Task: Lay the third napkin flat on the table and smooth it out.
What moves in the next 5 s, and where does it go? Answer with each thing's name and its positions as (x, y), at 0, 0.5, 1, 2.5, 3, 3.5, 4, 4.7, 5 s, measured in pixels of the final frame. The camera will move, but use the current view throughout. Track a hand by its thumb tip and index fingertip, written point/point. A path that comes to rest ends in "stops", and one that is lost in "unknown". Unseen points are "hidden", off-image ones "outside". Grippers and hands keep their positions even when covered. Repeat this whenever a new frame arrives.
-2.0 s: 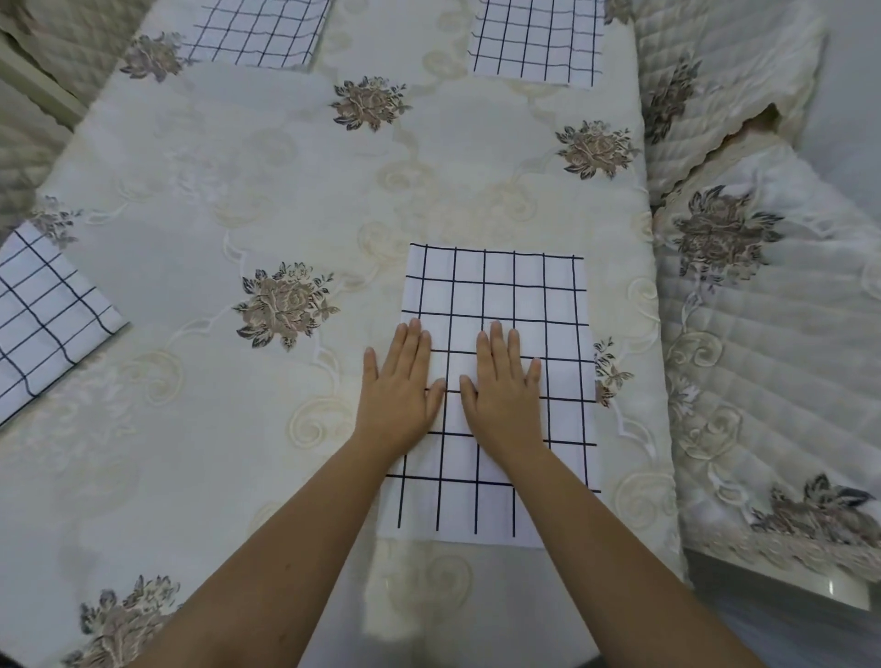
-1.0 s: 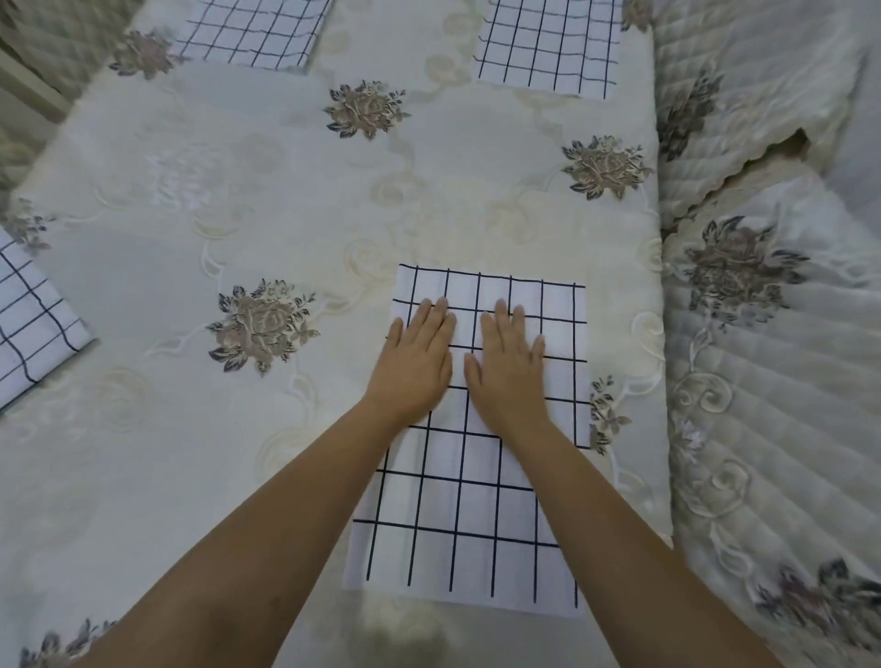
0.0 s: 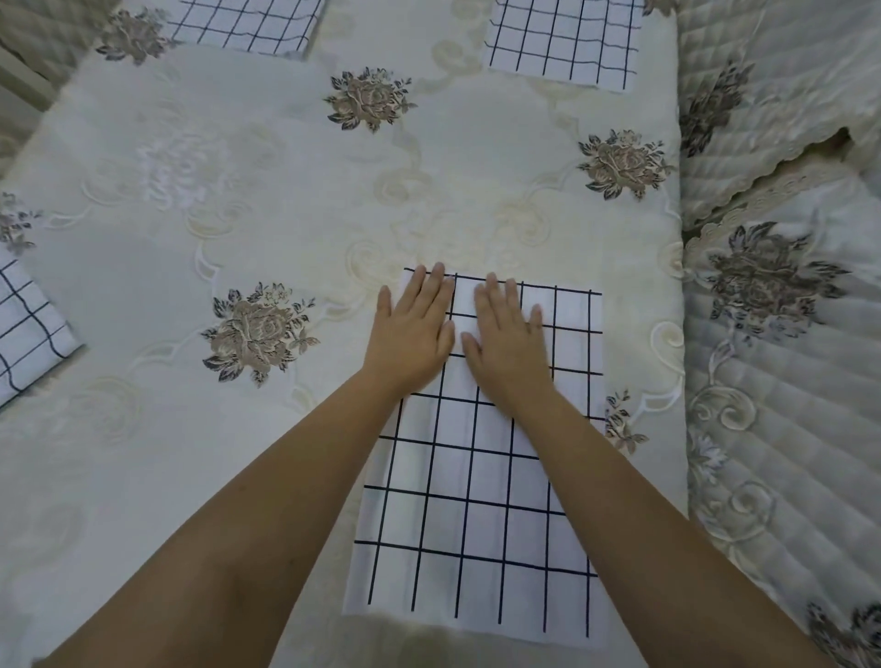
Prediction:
white napkin with black grid: (23, 328) (23, 328) (23, 328) (23, 328) (23, 328) (23, 328) (38, 363) (95, 426) (164, 465)
left hand: (449, 319)/(446, 273) (401, 307)/(397, 263) (435, 439)/(429, 401) (388, 532)/(380, 467) (340, 522)/(356, 465) (92, 563)/(148, 524) outside (47, 495)/(80, 486) (103, 528)/(163, 485)
right hand: (465, 326)/(481, 285) (575, 324)/(597, 286) (458, 436)/(471, 393) (512, 543)/(541, 492) (514, 565)/(536, 507) (126, 567)/(150, 538) (3, 512)/(22, 482) (68, 489)/(64, 493) (122, 516)/(137, 525)

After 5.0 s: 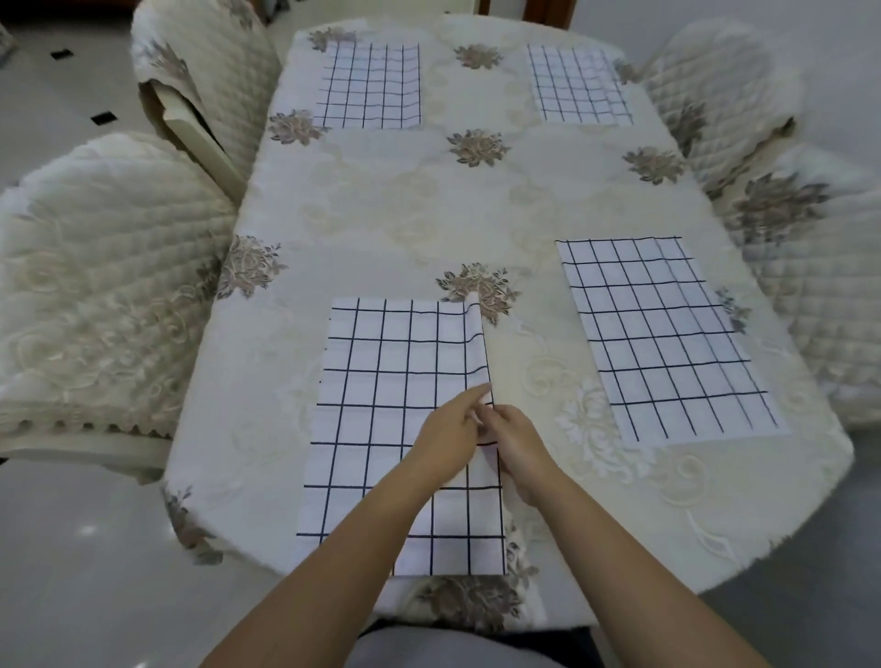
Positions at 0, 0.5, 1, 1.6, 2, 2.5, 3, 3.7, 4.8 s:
white napkin with black grid: (403, 424) (418, 426) (399, 393) (399, 356) stops
left hand: (467, 410)/(490, 380) (459, 447)/(452, 406) (479, 516)/(464, 416) (461, 474)/(462, 385) (459, 467)/(471, 388) (462, 476)/(456, 386) (426, 419)/(425, 372) (397, 417)/(388, 384) (396, 415)/(387, 388)
right hand: (475, 402)/(469, 419) (490, 441)/(492, 452) (474, 413)/(493, 422) (483, 398)/(481, 405) (485, 398)/(482, 402) (486, 387)/(487, 388) (426, 410)/(423, 376) (458, 405)/(482, 373) (466, 391)/(472, 358)

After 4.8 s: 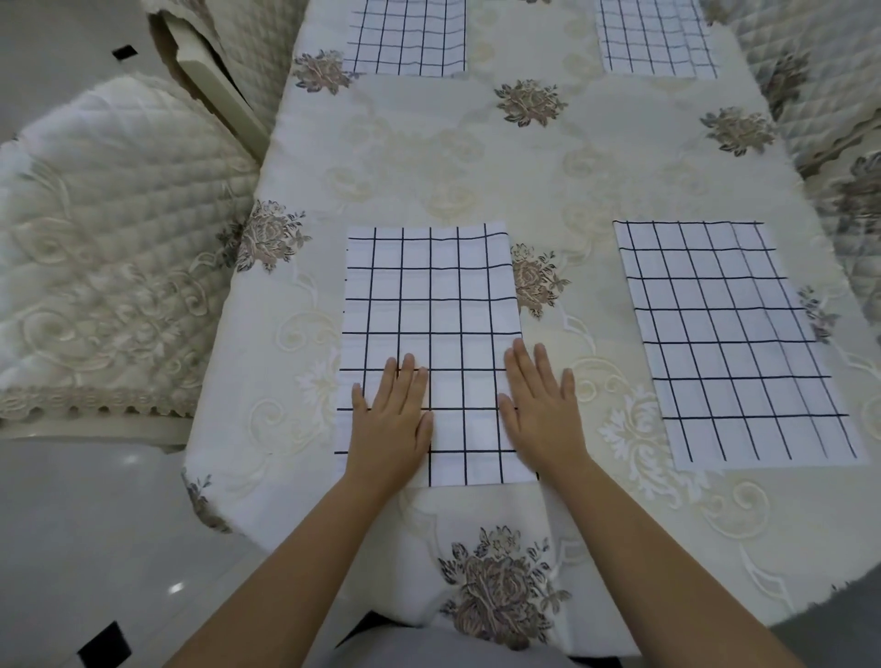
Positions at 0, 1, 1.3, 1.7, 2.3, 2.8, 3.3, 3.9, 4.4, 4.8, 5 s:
left hand: (425, 413)/(416, 380) (440, 362)/(440, 340) (424, 344)/(423, 314) (406, 307)/(401, 285) (379, 270)/(363, 250) (447, 270)/(444, 244) (436, 269)/(425, 230) (392, 260)/(380, 234) (438, 343)/(433, 313) (395, 340)/(388, 318) (411, 353)/(415, 319)
right hand: (502, 391)/(511, 353) (450, 350)/(459, 324) (478, 333)/(490, 306) (491, 304)/(505, 281) (483, 259)/(502, 226) (477, 260)/(503, 224) (431, 257)/(429, 228) (507, 255)/(518, 224) (445, 321)/(450, 297) (513, 318)/(522, 293) (499, 354)/(500, 302)

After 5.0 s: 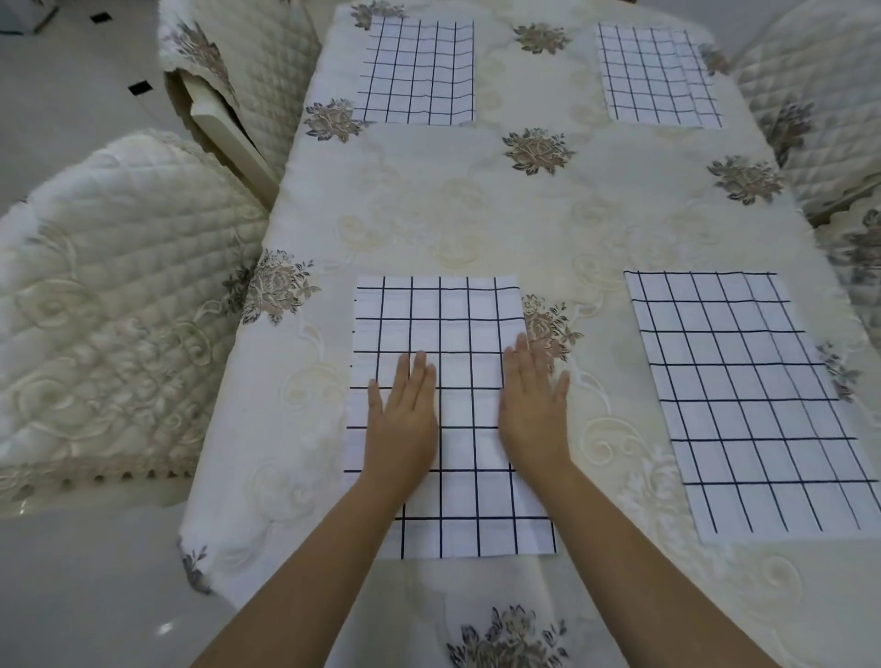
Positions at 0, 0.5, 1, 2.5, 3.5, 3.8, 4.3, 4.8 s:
white napkin with black grid: (443, 406) (443, 406) (443, 406) (442, 404) (406, 354) (406, 360) (408, 362) (417, 363)
left hand: (419, 411)/(424, 374) (416, 442)/(419, 407) (462, 504)/(458, 466) (402, 540)/(354, 452) (409, 483)/(375, 443) (400, 497)/(361, 436) (385, 500)/(330, 423) (389, 489)/(341, 426)
right hand: (510, 410)/(511, 356) (508, 447)/(510, 410) (481, 511)/(481, 465) (528, 484)/(554, 456) (494, 427)/(506, 434) (489, 428)/(496, 442) (499, 445)/(498, 459) (510, 450)/(509, 468)

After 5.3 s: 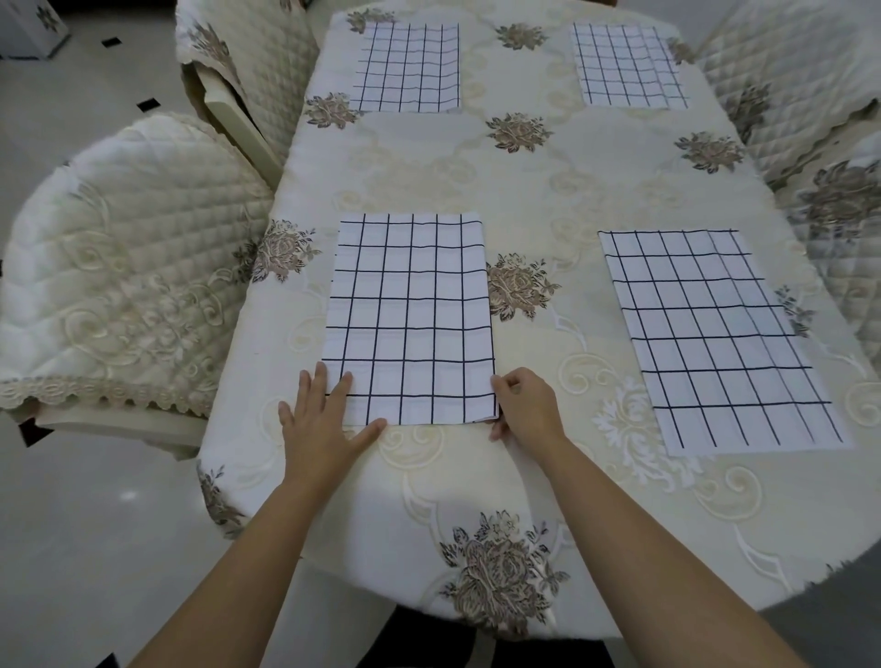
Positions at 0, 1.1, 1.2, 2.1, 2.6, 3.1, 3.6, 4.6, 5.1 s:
white napkin with black grid: (710, 333) (710, 333) (710, 333) (710, 333) (710, 333) (710, 333) (710, 333) (710, 333) (688, 317)
left hand: (380, 415)/(344, 369) (583, 401)/(589, 384) (612, 393)/(614, 386) (638, 366)/(653, 375) (612, 353)/(616, 361) (603, 361)/(614, 371) (600, 352)/(611, 369) (641, 384)/(616, 368) (664, 440)/(602, 348)
right hand: (497, 378)/(498, 395) (611, 399)/(605, 406) (647, 394)/(644, 400) (743, 357)/(738, 356) (753, 339)/(768, 332) (749, 336)/(755, 321) (748, 333)/(749, 318) (672, 365)/(656, 355) (650, 398)/(645, 350)

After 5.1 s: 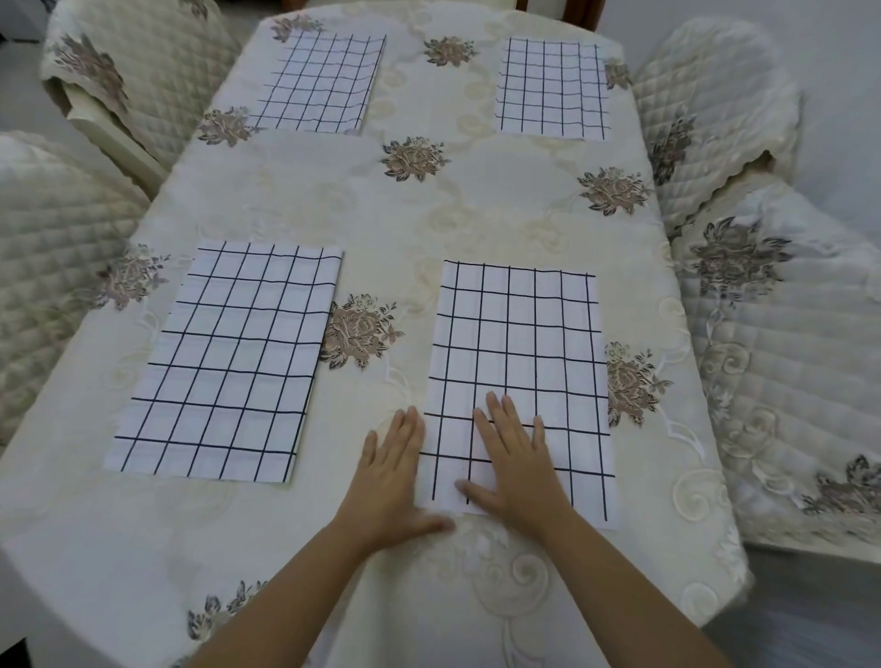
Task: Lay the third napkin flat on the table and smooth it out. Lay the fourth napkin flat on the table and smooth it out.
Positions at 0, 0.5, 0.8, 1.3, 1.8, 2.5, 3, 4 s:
left hand: (456, 518)/(418, 410) (438, 509)/(401, 435) (440, 500)/(405, 433) (450, 502)/(414, 418) (467, 425)/(473, 398) (451, 358)/(439, 337) (455, 328)/(446, 294) (87, 573)/(97, 554)
right hand: (455, 469)/(478, 411) (475, 522)/(456, 461) (487, 513)/(461, 451) (481, 518)/(468, 446) (487, 426)/(485, 392) (559, 335)/(580, 318) (539, 327)/(560, 297) (191, 512)/(148, 532)

